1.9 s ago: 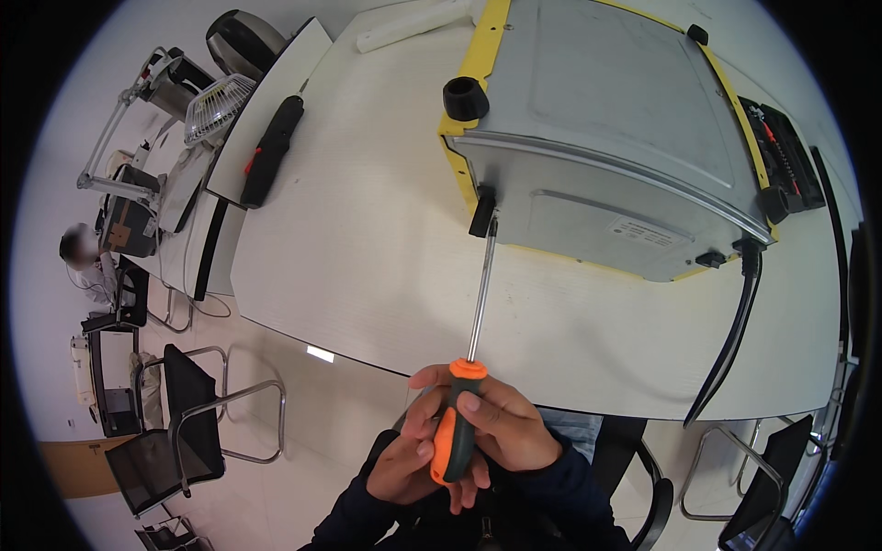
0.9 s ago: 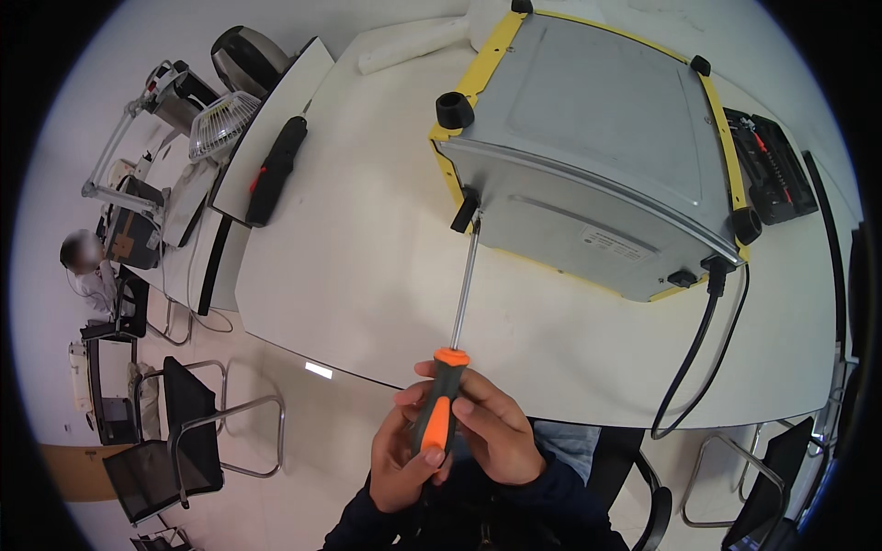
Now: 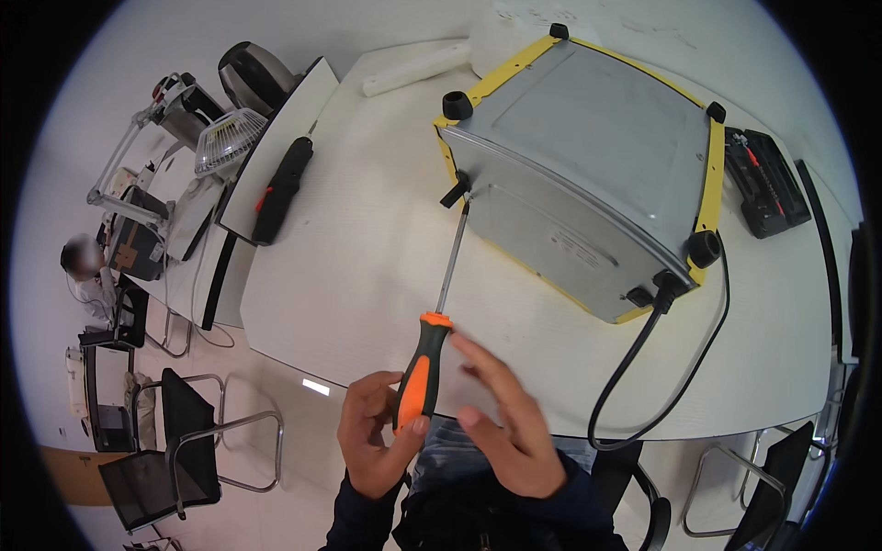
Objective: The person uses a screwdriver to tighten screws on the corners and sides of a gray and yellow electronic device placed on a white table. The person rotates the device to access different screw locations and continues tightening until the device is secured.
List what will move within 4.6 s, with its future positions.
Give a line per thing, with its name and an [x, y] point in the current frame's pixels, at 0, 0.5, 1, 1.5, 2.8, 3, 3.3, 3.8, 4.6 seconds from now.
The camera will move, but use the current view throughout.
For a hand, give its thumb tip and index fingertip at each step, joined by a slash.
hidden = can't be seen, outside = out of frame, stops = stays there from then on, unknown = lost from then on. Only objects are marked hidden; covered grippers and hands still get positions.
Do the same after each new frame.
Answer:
orange and dark gray screwdriver: [436, 324] [422, 315] [470, 389] [501, 400] [502, 395] [502, 396] [495, 396] [487, 392] [479, 388]
gray and yellow electronic device: [579, 171] [580, 149] [607, 171] [596, 178] stops
left hand: [424, 415]/[391, 376] [412, 397]/[382, 359] [462, 470]/[430, 422] [505, 482]/[487, 434] [510, 498]/[486, 423] [491, 491]/[476, 427] [487, 492]/[476, 431] [476, 489]/[460, 424] [466, 480]/[441, 420]
right hand: [464, 410]/[458, 345] [530, 255]/[559, 168] [645, 283]/[648, 219] [486, 461]/[489, 415] [493, 433]/[466, 403] [494, 433]/[463, 404] [503, 424]/[453, 405] [492, 418]/[454, 410] [479, 415]/[447, 394]

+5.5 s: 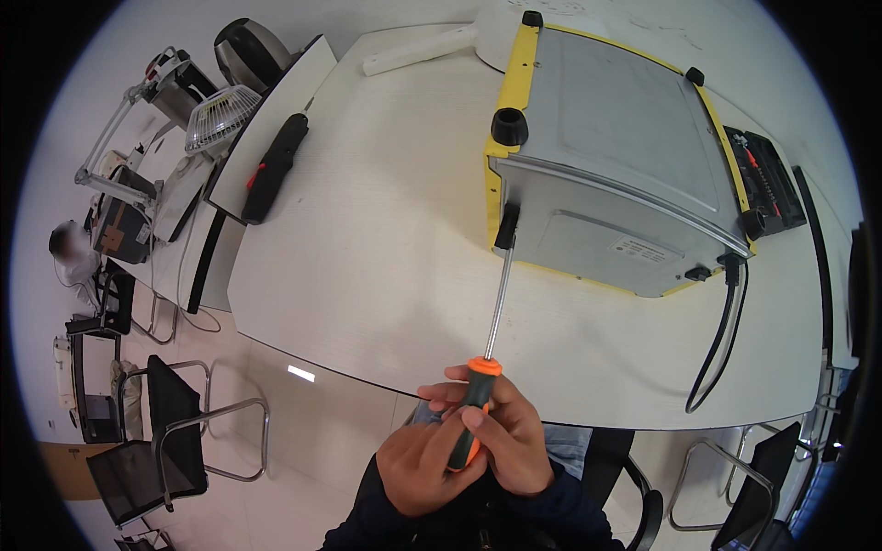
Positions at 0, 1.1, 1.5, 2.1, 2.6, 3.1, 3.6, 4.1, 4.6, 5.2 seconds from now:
orange and dark gray screwdriver: [484, 369] [479, 367] [479, 370] [477, 358] [479, 354] [475, 349] [472, 350] [474, 344] [464, 335] [462, 333]
left hand: [476, 451]/[459, 417] [475, 464]/[447, 420] [437, 460]/[449, 404] [475, 459]/[446, 405] [451, 446]/[435, 385] [472, 446]/[442, 403] [454, 449]/[439, 384] [469, 439]/[434, 386] [469, 440]/[428, 378] [444, 438]/[417, 374]
right hand: [474, 406]/[451, 372] [467, 403]/[445, 375] [476, 398]/[443, 386] [469, 400]/[446, 368] [481, 380]/[445, 357] [472, 382]/[445, 346] [481, 369]/[440, 339] [470, 372]/[438, 347] [473, 368]/[437, 335] [460, 361]/[426, 355]

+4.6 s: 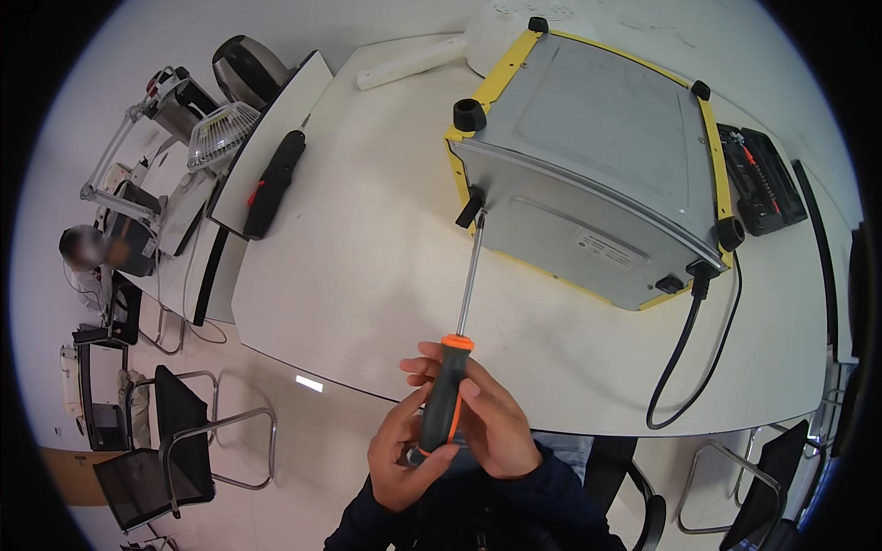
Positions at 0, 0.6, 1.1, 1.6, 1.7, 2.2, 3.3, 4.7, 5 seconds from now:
orange and dark gray screwdriver: [456, 346] [453, 344] [448, 334] [451, 328] [449, 326] [442, 323] [486, 390] [518, 392] [548, 397]
gray and yellow electronic device: [590, 165] [590, 165] [590, 165] [590, 165] [590, 165] [586, 160] [614, 175] stops
left hand: [462, 448]/[422, 388] [436, 445]/[413, 384] [443, 440]/[410, 392] [446, 429]/[411, 387] [442, 424]/[413, 387] [434, 423]/[403, 370] [492, 452]/[462, 418] [494, 232]/[514, 154] [504, 229]/[525, 164]
right hand: [463, 378]/[429, 346] [450, 371]/[418, 365] [435, 368]/[410, 362] [461, 362]/[415, 342] [463, 375]/[437, 340] [570, 259]/[615, 180] [603, 362]/[628, 296] [558, 453]/[501, 416] [536, 451]/[566, 414]

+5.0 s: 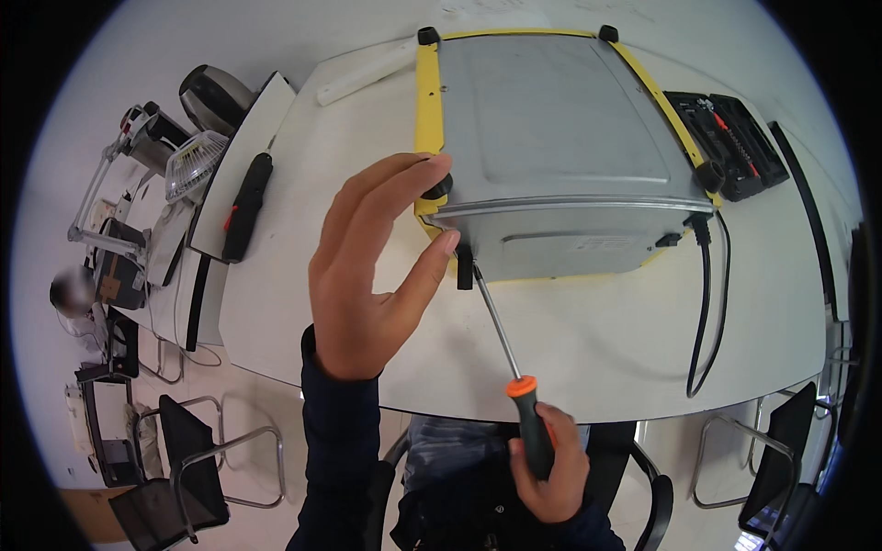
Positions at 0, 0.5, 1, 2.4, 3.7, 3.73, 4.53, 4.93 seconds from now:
orange and dark gray screwdriver: [522, 388] [542, 392] [526, 421] [556, 432] [535, 434] [535, 434] [512, 443] [515, 445]
gray and yellow electronic device: [554, 160] [567, 168] [573, 174] [562, 201] [556, 197] [555, 195] [550, 190] [550, 190]
left hand: [439, 229]/[442, 163] [450, 203]/[435, 182] [460, 223]/[449, 197] [514, 288]/[461, 240] [489, 306]/[399, 210] [487, 307]/[398, 212] [462, 342]/[341, 249] [499, 451]/[516, 431]
right hand: [517, 444]/[541, 404] [575, 430]/[554, 400] [521, 464]/[541, 410] [566, 449]/[583, 424] [536, 470]/[561, 419] [536, 469]/[561, 419] [544, 442]/[480, 449] [534, 448]/[484, 474]

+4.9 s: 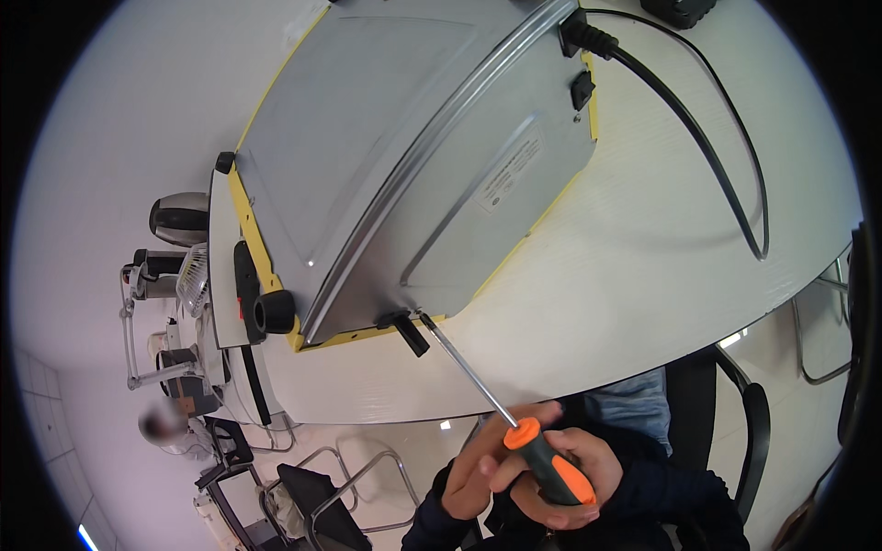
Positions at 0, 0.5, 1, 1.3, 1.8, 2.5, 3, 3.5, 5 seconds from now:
orange and dark gray screwdriver: [522, 435] [529, 427] [499, 433] [487, 433] [475, 440] [470, 443] [471, 444] [472, 445] [476, 439]
left hand: [497, 451]/[537, 411] [528, 446]/[559, 428] [500, 464]/[543, 437] [502, 460]/[515, 441] [462, 466]/[511, 452] [455, 469]/[498, 449] [457, 469]/[497, 453] [454, 465]/[489, 447] [456, 456]/[501, 438]
right hand: [551, 431]/[489, 476] [562, 508]/[557, 449] [575, 467]/[509, 495] [527, 489]/[499, 481] [507, 477]/[495, 519] [510, 509]/[481, 513] [519, 467]/[494, 522] [507, 524]/[464, 496] [505, 481]/[462, 507]

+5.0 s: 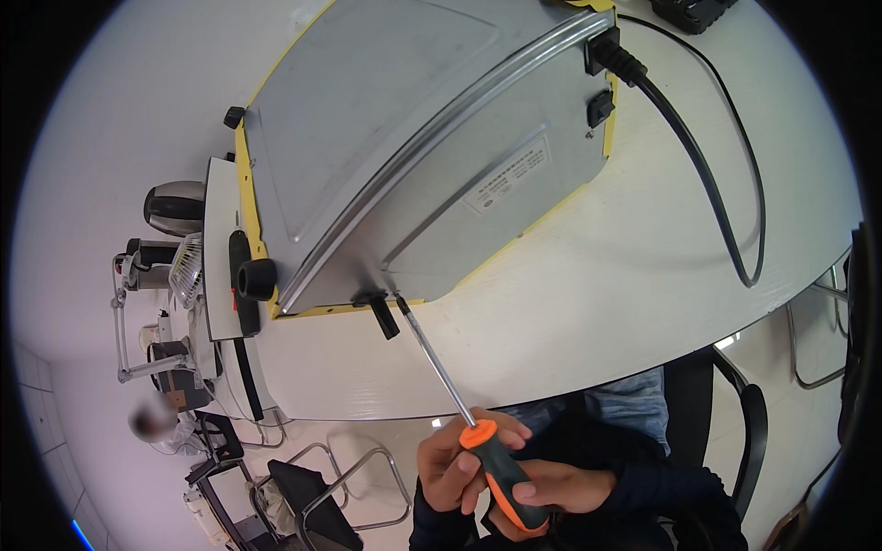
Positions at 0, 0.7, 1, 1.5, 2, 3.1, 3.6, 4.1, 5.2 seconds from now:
orange and dark gray screwdriver: [480, 435] [487, 427] [607, 367] [677, 299] [675, 291] [676, 314] [684, 255] [686, 188] [690, 332]
gray and yellow electronic device: [411, 141] [411, 141] [411, 141] [411, 141] [411, 141] [411, 141] [411, 141] [403, 95] [386, 155]
left hand: [459, 453]/[505, 434] [488, 441]/[494, 420] [476, 436]/[473, 410] [422, 323]/[385, 320] [394, 310]/[385, 309] [390, 321]/[382, 325] [422, 366]/[411, 360] [304, 347]/[274, 215] [352, 403]/[279, 317]
right hand: [511, 479]/[463, 506] [504, 481]/[499, 448] [612, 410]/[626, 358] [674, 349]/[692, 304] [674, 343]/[693, 295] [667, 365]/[686, 322] [661, 364]/[675, 355] [636, 219]/[643, 142] [640, 349]/[653, 219]

